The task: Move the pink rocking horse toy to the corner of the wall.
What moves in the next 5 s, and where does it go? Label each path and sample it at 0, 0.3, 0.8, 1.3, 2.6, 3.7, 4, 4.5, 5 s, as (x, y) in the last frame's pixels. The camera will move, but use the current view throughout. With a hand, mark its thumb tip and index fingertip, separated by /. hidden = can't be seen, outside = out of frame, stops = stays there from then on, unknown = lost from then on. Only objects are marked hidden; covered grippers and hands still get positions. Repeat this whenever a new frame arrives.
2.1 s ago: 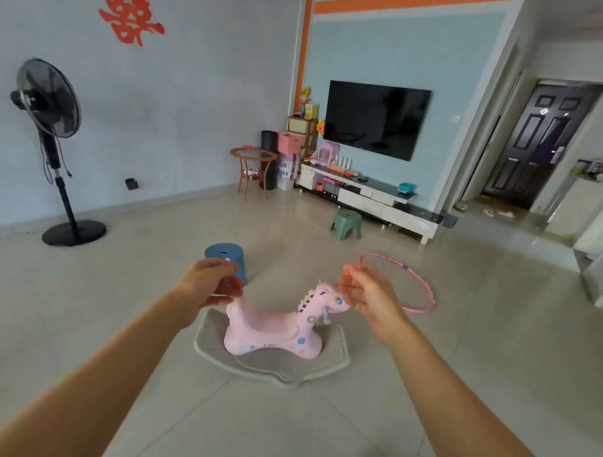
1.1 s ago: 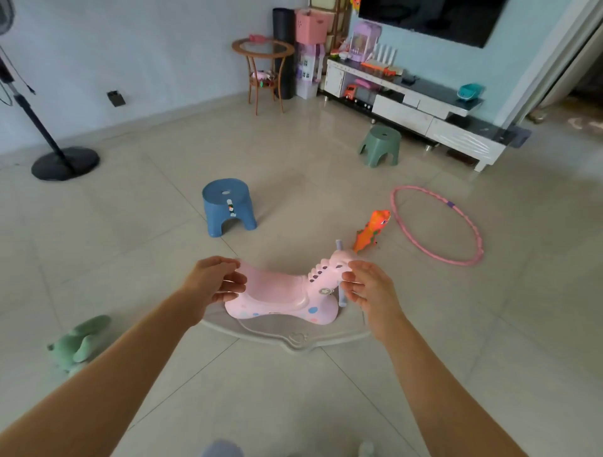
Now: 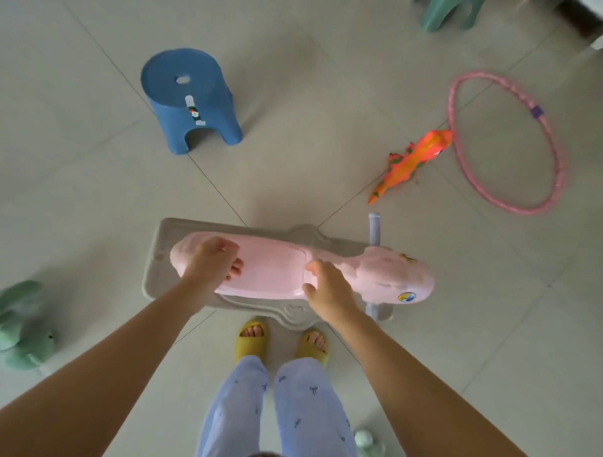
pink rocking horse: (283, 271) (283, 271) (287, 273) (290, 275) (357, 55) outside outside outside outside
left hand: (232, 247)/(240, 249) (236, 251)/(238, 245) (217, 260)/(208, 231) (216, 247)/(197, 215) outside outside outside outside outside
right hand: (307, 279)/(308, 263) (317, 287)/(315, 263) (330, 283)/(326, 270) (346, 280)/(340, 274) outside outside outside outside outside

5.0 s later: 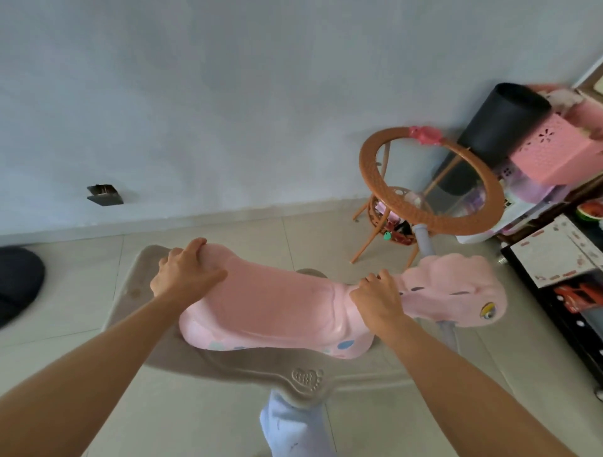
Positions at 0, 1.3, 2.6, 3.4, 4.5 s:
pink rocking horse: (297, 311) (267, 226) (302, 225) (298, 219) (309, 225)
left hand: (222, 268)/(204, 235) (225, 195)/(209, 184) (267, 200)/(253, 190) (266, 189)/(255, 180) (307, 167)/(307, 161)
right hand: (366, 296)/(359, 294) (299, 201)/(296, 202) (329, 201)/(324, 203) (322, 195)/(313, 185) (358, 208)/(361, 194)

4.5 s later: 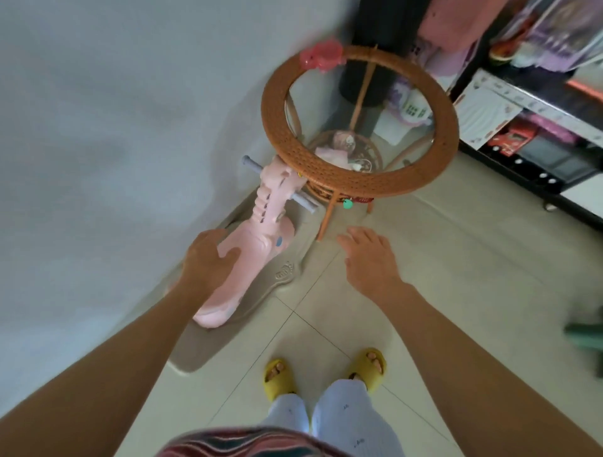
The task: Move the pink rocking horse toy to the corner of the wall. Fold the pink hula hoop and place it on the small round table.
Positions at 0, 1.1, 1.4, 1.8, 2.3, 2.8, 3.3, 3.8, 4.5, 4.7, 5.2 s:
left hand: (236, 243)/(225, 226) outside outside outside outside outside outside outside outside outside outside
right hand: (349, 255)/(335, 227) outside outside outside outside unknown

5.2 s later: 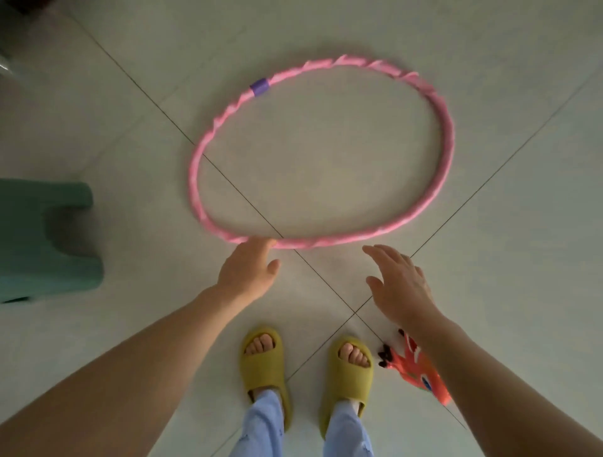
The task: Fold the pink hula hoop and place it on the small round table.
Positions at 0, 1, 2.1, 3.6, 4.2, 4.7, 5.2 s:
pink hula hoop: (320, 153) (323, 172) (385, 88) hidden hidden hidden hidden
left hand: (277, 256)/(276, 238) (294, 262)/(291, 257) unknown
right hand: (370, 273)/(363, 238) (351, 264)/(350, 238) unknown

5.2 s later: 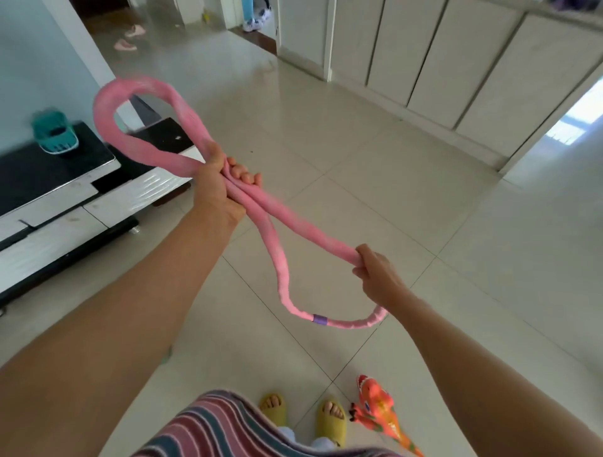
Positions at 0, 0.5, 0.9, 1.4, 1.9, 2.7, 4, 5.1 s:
pink hula hoop: (254, 207) (298, 280) (277, 290) (285, 283) (305, 282) (311, 258) (314, 260) (296, 293)
left hand: (220, 141)/(233, 163) (240, 175)/(232, 193) (299, 200)/(291, 221) (317, 174)/(329, 222) (338, 226)/(319, 232) (340, 229)/(335, 236) (295, 211)/(280, 213) (323, 238)/(319, 238)
right hand: (357, 265)/(354, 263) (350, 262)/(365, 258) (284, 282)/(308, 273) (276, 236)/(296, 204) (366, 268)/(365, 252) (387, 141)/(371, 169) (397, 275)/(411, 254) (288, 211)/(286, 213)

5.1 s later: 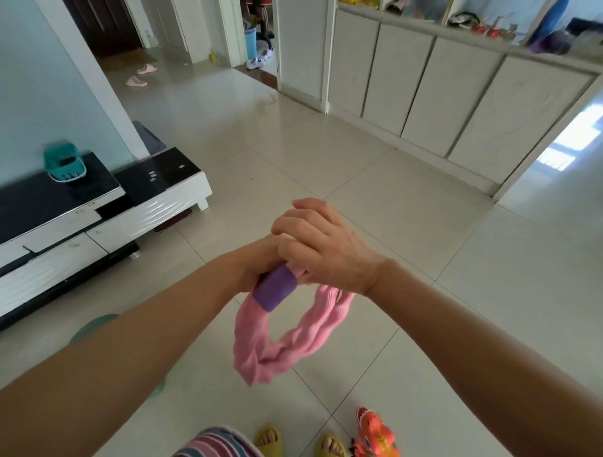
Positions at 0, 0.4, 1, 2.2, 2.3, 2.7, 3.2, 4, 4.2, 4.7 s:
pink hula hoop: (287, 320) (299, 321) (324, 290) (304, 325) (278, 337) (133, 425) outside hidden hidden hidden
left hand: (314, 266)/(310, 266) (342, 274)/(334, 285) (332, 229)/(329, 234) (241, 310)/(229, 298) (208, 330)/(189, 314) outside unknown
right hand: (280, 241)/(278, 243) (298, 296)/(312, 196) (329, 302)/(334, 293) (350, 297)/(350, 280) (325, 300)/(324, 284) (188, 355)/(188, 331) outside unknown

